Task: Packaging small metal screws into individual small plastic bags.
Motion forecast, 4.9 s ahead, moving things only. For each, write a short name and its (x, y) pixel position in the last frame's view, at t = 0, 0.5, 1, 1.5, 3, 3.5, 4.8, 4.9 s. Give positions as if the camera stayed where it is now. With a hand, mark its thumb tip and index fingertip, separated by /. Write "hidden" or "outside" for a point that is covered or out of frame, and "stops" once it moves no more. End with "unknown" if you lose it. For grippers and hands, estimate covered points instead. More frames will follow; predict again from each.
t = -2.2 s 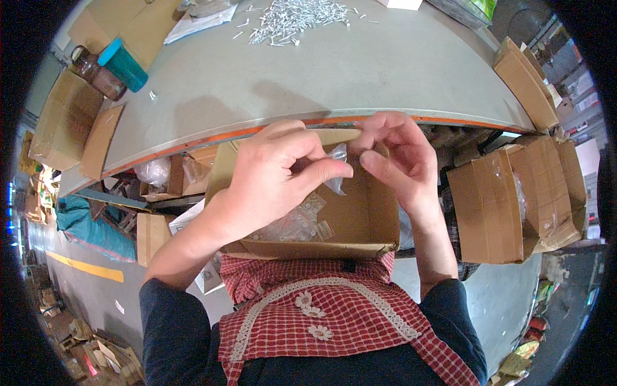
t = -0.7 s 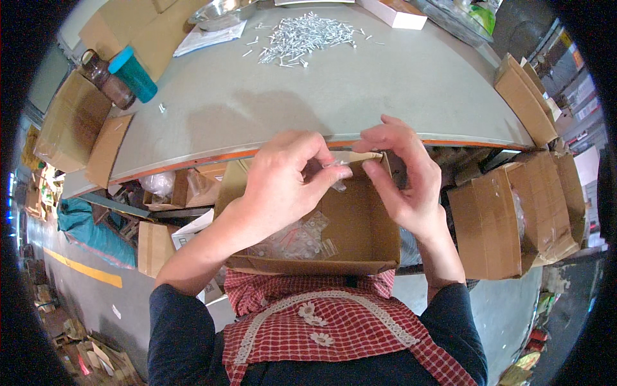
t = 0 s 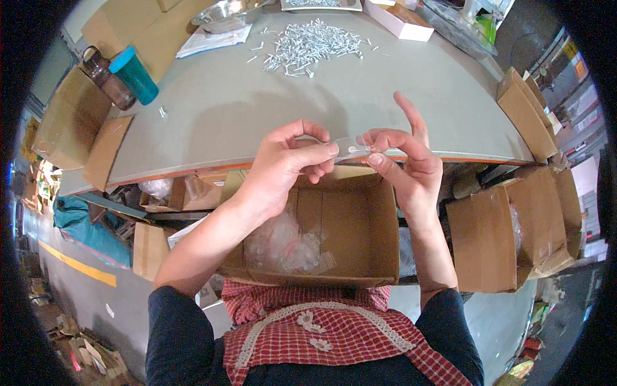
small clear plastic bag: (349, 148) (308, 108) (322, 119) (325, 116) (314, 119) (346, 140) hidden hidden
left hand: (330, 145)/(332, 140) (334, 103)/(314, 118) (341, 112)/(320, 120) (343, 113)/(322, 120) (346, 130)/(335, 133) (346, 124)/(347, 125) (300, 215)/(302, 206) (299, 215)/(301, 207)
right hand: (369, 158)/(374, 152) (318, 73)/(322, 71) (340, 78)/(344, 75) (312, 76)/(312, 70) (329, 117)/(313, 105) (362, 123)/(359, 116) (431, 187)/(429, 179) (407, 182)/(404, 175)

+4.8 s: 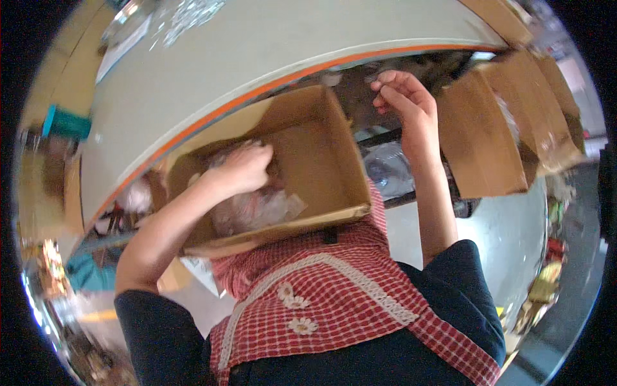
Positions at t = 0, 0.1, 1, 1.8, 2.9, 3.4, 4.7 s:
small clear plastic bag: hidden hidden (271, 156) (271, 146) (254, 140) (245, 116) hidden
left hand: (260, 170)/(260, 160) (260, 171)/(261, 162) (263, 145)/(262, 128) (264, 133)/(257, 138) (268, 135)/(238, 138) (251, 115)/(243, 107) (206, 59)/(178, 37)
right hand: (385, 89)/(380, 81) (351, 91)/(344, 84) (277, 138)/(271, 126) (278, 153)/(272, 121) (289, 115)/(251, 93) (269, 101)/(252, 88) (214, 42)/(211, 36)

